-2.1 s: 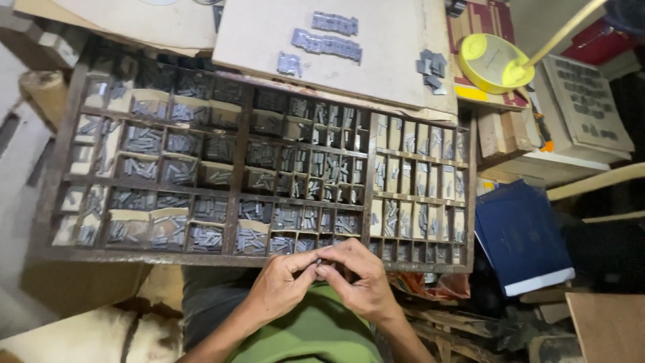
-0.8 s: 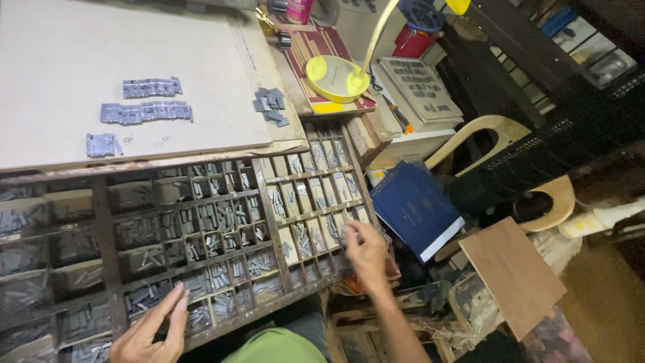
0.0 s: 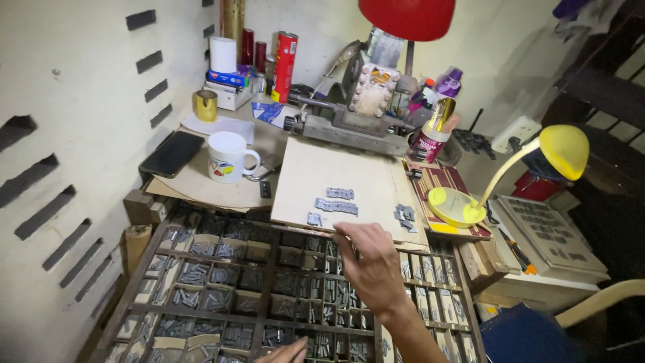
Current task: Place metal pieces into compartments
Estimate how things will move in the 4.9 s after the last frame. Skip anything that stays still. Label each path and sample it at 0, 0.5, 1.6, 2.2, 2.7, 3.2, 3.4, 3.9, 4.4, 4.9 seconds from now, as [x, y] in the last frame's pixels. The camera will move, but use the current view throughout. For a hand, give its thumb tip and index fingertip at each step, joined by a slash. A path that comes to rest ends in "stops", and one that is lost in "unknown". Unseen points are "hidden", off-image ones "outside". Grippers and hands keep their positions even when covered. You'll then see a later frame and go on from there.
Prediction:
short block of metal type: [314, 219] hidden outside outside outside outside outside outside outside outside
left hand: [309, 360]/[312, 335] [312, 355]/[317, 338] outside outside outside outside outside outside outside outside
right hand: [333, 242]/[334, 227] [311, 223]/[324, 210] outside outside outside [450, 320]/[450, 316] [463, 312]/[465, 301] outside outside [410, 315]/[407, 326]

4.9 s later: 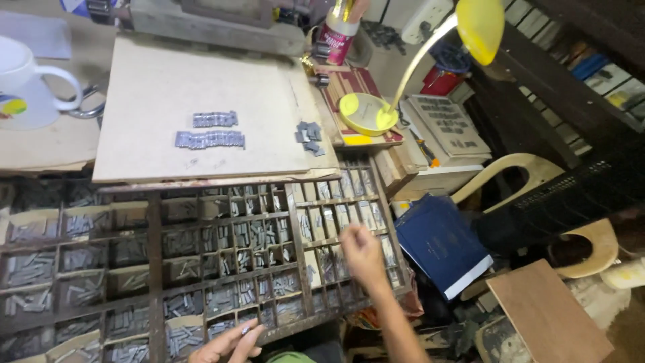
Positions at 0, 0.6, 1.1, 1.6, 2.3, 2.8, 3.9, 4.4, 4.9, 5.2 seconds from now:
short block of metal type: [246, 329] [238, 329] [238, 328] [250, 330] [261, 333] [257, 332] [248, 342] [239, 346] [243, 347] [245, 344]
left hand: [259, 326]/[263, 319] [250, 331]/[253, 319] [246, 328]/[249, 318] [257, 331]/[261, 325] [264, 340]/[266, 322] [259, 340]/[259, 318] [252, 343]/[256, 326] [251, 344]/[248, 334] [253, 348]/[255, 332] [255, 345]/[258, 332]
right hand: [343, 234]/[342, 244] [344, 240]/[351, 221] [338, 258]/[342, 241] [333, 264]/[330, 259] [247, 267]/[243, 266] [266, 337]/[255, 327] [303, 306]/[298, 305] [352, 212]/[348, 211] [344, 223]/[340, 219] [335, 274]/[340, 254]

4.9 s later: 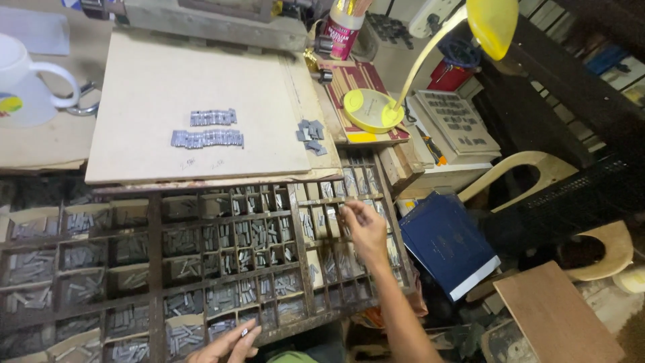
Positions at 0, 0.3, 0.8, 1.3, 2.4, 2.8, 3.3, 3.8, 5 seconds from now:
short block of metal type: [245, 332] [247, 328] [245, 328] [244, 327] [240, 328] [264, 317] [263, 325] [261, 322] [248, 321]
left hand: [255, 332]/[257, 318] [256, 329]/[259, 317] [254, 331]/[258, 319] [251, 332]/[256, 320] [246, 338]/[252, 320] [264, 326]/[271, 308] [267, 332]/[268, 310] [262, 330]/[269, 308] [254, 322]/[259, 308]
right hand: [344, 213]/[340, 209] [334, 261]/[339, 243] [334, 269]/[339, 248] [334, 268]/[340, 248] [370, 193]/[371, 183] [293, 298]/[285, 291] [265, 334]/[260, 319] [293, 299]/[292, 289] [319, 187]/[321, 186]

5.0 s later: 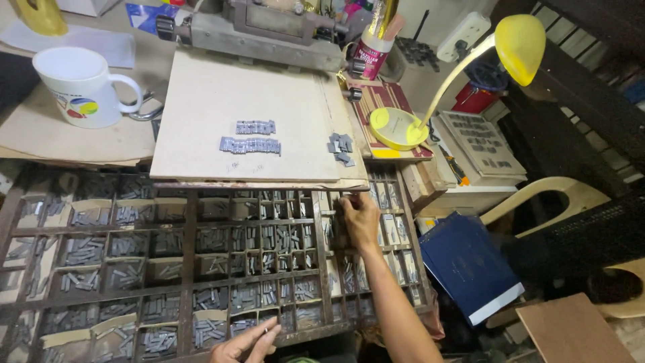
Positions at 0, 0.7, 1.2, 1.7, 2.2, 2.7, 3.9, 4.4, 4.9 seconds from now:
short block of metal type: [267, 329] [274, 329] [282, 322] hidden hidden hidden hidden hidden hidden
row of metal type: [265, 146] [265, 146] [265, 146] [265, 146] [265, 146] [265, 146] [293, 159] [295, 165] [302, 169]
left hand: [273, 330]/[277, 316] [280, 331]/[286, 317] [282, 330]/[286, 309] [244, 335]/[259, 308] unknown
right hand: [342, 201]/[345, 200] [338, 224]/[334, 223] [301, 304]/[293, 300] [222, 277]/[220, 273] [199, 262]/[193, 258] [320, 163]/[316, 146] [300, 162]/[287, 144] [288, 167]/[290, 160] [304, 170]/[302, 142]

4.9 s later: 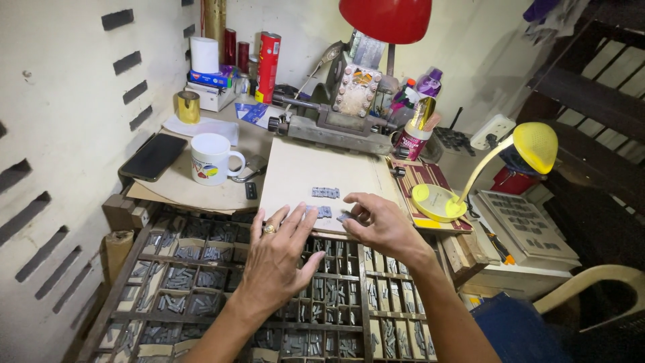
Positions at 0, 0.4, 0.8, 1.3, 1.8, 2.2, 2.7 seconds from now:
row of metal type: [344, 217] [344, 228] [324, 330] outside outside outside [264, 334]
left hand: [322, 256]/[315, 208] [331, 244]/[334, 217] [307, 337]/[320, 324] outside/[323, 359] outside/[323, 359] outside [267, 340]/[265, 328]
right hand: [343, 225]/[343, 202] [343, 237]/[343, 217] [329, 336]/[329, 323] outside/[325, 360] outside outside [377, 277]/[375, 277]

